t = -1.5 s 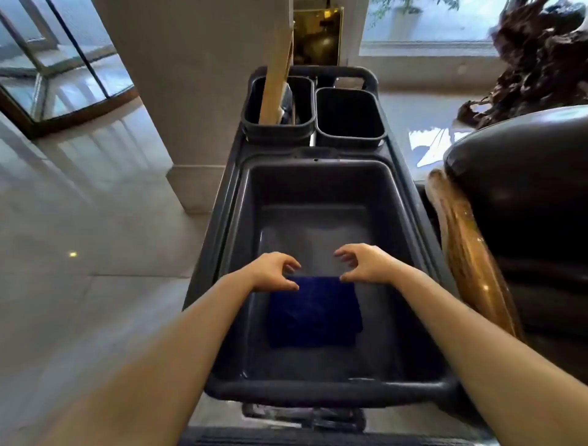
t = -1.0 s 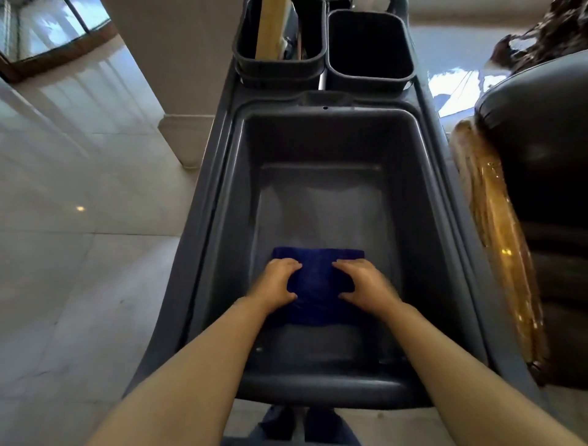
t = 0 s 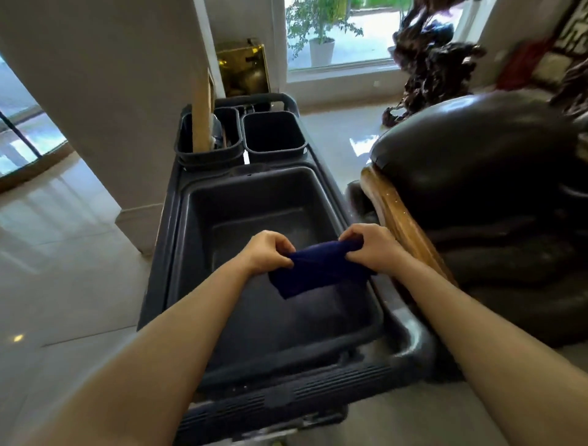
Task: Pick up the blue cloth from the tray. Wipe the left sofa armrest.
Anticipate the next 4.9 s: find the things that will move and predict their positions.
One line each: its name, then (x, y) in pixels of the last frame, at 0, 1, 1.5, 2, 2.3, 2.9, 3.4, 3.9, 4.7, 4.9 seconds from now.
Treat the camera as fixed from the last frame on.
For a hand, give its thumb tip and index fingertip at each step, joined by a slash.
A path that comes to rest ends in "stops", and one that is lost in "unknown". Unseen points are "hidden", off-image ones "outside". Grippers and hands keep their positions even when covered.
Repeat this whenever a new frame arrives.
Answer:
blue cloth: (320, 266) outside (528, 327) (484, 317) (475, 317) (472, 309) (455, 282) (436, 249) (417, 220) (417, 221)
left hand: (289, 266)/(294, 258) (537, 301)/(537, 294) (497, 326)/(501, 320) (465, 319)/(465, 313) (457, 323)/(453, 313) (457, 306)/(444, 293) (442, 281)/(429, 269) (424, 250)/(410, 240) (408, 220)/(396, 210) (410, 221)/(394, 215)
right hand: (350, 254)/(340, 243) outside (535, 323)/(529, 313) (487, 316)/(482, 306) (479, 318)/(474, 307) (466, 295)/(469, 279) (451, 272)/(455, 258) (433, 239)/(436, 228) (419, 215)/(424, 202) (418, 220)/(420, 210)

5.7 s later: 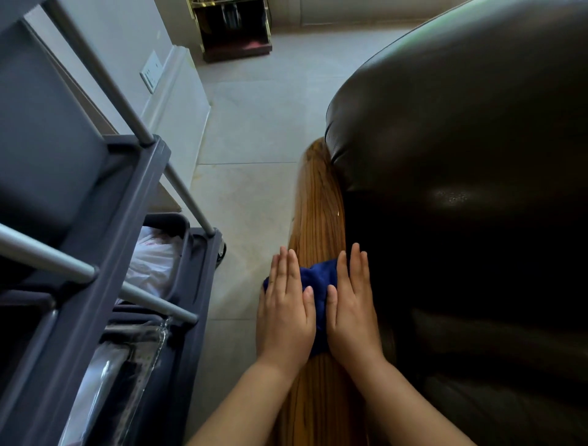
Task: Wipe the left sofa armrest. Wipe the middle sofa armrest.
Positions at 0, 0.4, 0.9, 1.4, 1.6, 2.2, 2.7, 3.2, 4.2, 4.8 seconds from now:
blue cloth: (319, 299) (325, 271) (321, 266) (322, 324) (326, 365) hidden hidden hidden hidden outside
left hand: (308, 283)/(288, 249) (306, 258)/(282, 217) (314, 278)/(312, 230) (308, 318)/(316, 302) (306, 347)/(315, 336) unknown
right hand: (329, 283)/(344, 248) (345, 261)/(363, 224) (333, 279)/(332, 231) (333, 316)/(329, 299) (345, 346)/(340, 330) unknown

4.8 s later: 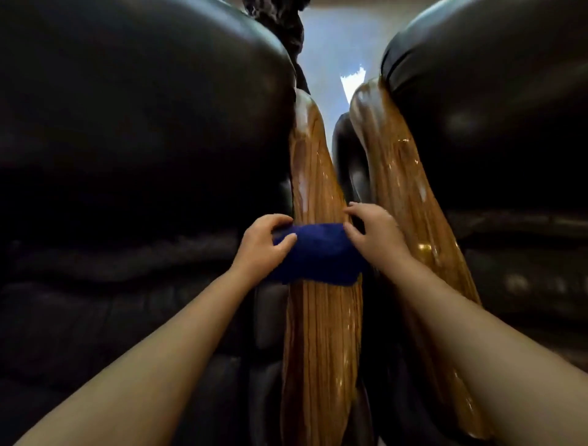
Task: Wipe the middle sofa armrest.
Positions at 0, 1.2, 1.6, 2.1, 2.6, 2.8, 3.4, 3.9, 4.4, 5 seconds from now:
blue cloth: (318, 254) (313, 205) (311, 179) (310, 180) (306, 162) (307, 160) (310, 168) (306, 163) (296, 152) (300, 156)
left hand: (293, 236)/(292, 218) (304, 182)/(285, 163) (297, 158)/(273, 139) (297, 191)/(298, 162) (295, 165)/(294, 134) (297, 161)/(297, 132) (299, 168)/(304, 148) (302, 170)/(293, 138) (300, 155)/(280, 135) (310, 163)/(290, 141)
right hand: (346, 224)/(344, 209) (317, 181)/(332, 160) (322, 154)/(344, 135) (319, 187)/(323, 156) (314, 166)/(312, 134) (314, 161)/(311, 132) (317, 163)/(315, 148) (314, 145)/(333, 128) (291, 132)/(289, 114) (293, 141)/(285, 127)

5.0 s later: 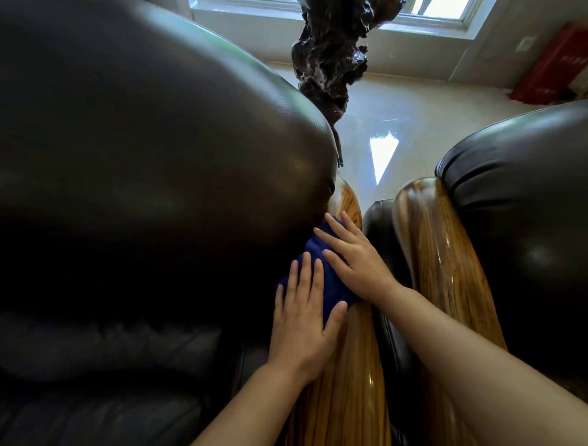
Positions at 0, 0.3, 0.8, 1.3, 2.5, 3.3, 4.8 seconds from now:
blue cloth: (328, 276) (332, 285) (333, 310) (337, 324) outside outside (524, 445)
left hand: (342, 301)/(318, 258) (348, 317)/(320, 271) (342, 340)/(321, 292) (322, 337)/(322, 289) outside outside (498, 401)/(470, 350)
right hand: (322, 247)/(315, 224) (325, 255)/(309, 237) (333, 279)/(314, 262) (365, 316)/(338, 278) outside outside (535, 402)/(553, 360)

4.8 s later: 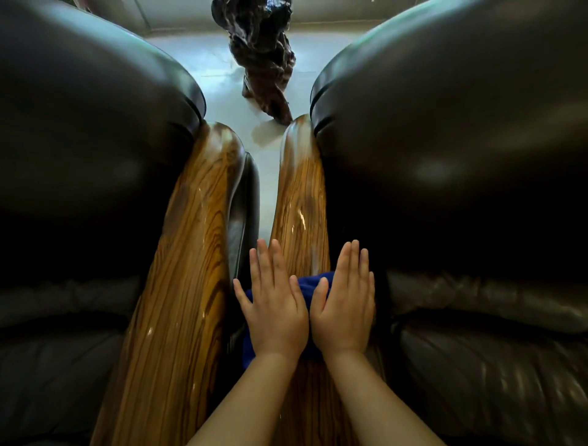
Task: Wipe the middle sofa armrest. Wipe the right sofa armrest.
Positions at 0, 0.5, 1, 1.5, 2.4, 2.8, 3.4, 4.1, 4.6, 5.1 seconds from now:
blue cloth: (308, 308) (309, 241) (308, 229) (309, 207) (324, 272) (585, 325) hidden hidden outside outside
left hand: (290, 278)/(270, 243) (299, 208)/(288, 178) (299, 216)/(291, 187) (295, 212)/(294, 175) (306, 264)/(318, 251) (530, 312)/(545, 253) unknown
right hand: (324, 276)/(348, 244) (321, 210)/(341, 184) (317, 220)/(333, 192) (321, 216)/(329, 180) (344, 265)/(333, 244) outside unknown

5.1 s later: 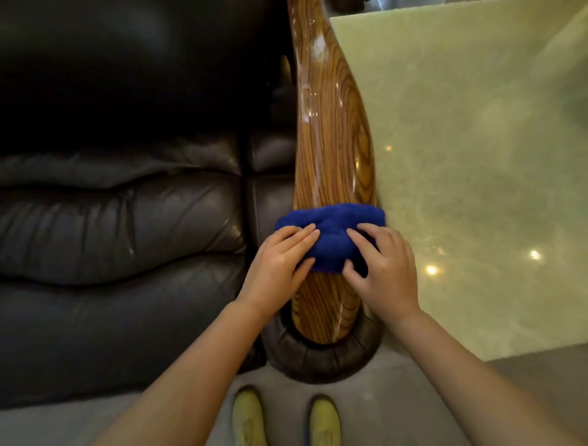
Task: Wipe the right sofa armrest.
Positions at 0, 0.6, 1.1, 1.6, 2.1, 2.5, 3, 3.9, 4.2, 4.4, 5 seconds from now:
blue cloth: (330, 237) (326, 237) (321, 198) (319, 121) (320, 99) (320, 58) (314, 16) (318, 19) (321, 28) (323, 37) (329, 35)
left hand: (311, 260)/(315, 229) (308, 211)/(282, 180) (304, 170)/(283, 143) (305, 84)/(282, 56) (307, 83)/(275, 64) (310, 50)/(288, 18) outside (308, 10)/outside (307, 22)/outside (311, 36)/(316, 14) (315, 31)/(316, 4)
right hand: (349, 258)/(353, 231) (339, 213)/(370, 182) (336, 175)/(368, 149) (335, 95)/(366, 74) (332, 84)/(365, 69) (328, 30)/(355, 26) outside (323, 18)/outside (326, 27)/(325, 5) (333, 31)/(327, 16) (346, 29)/(337, 13)

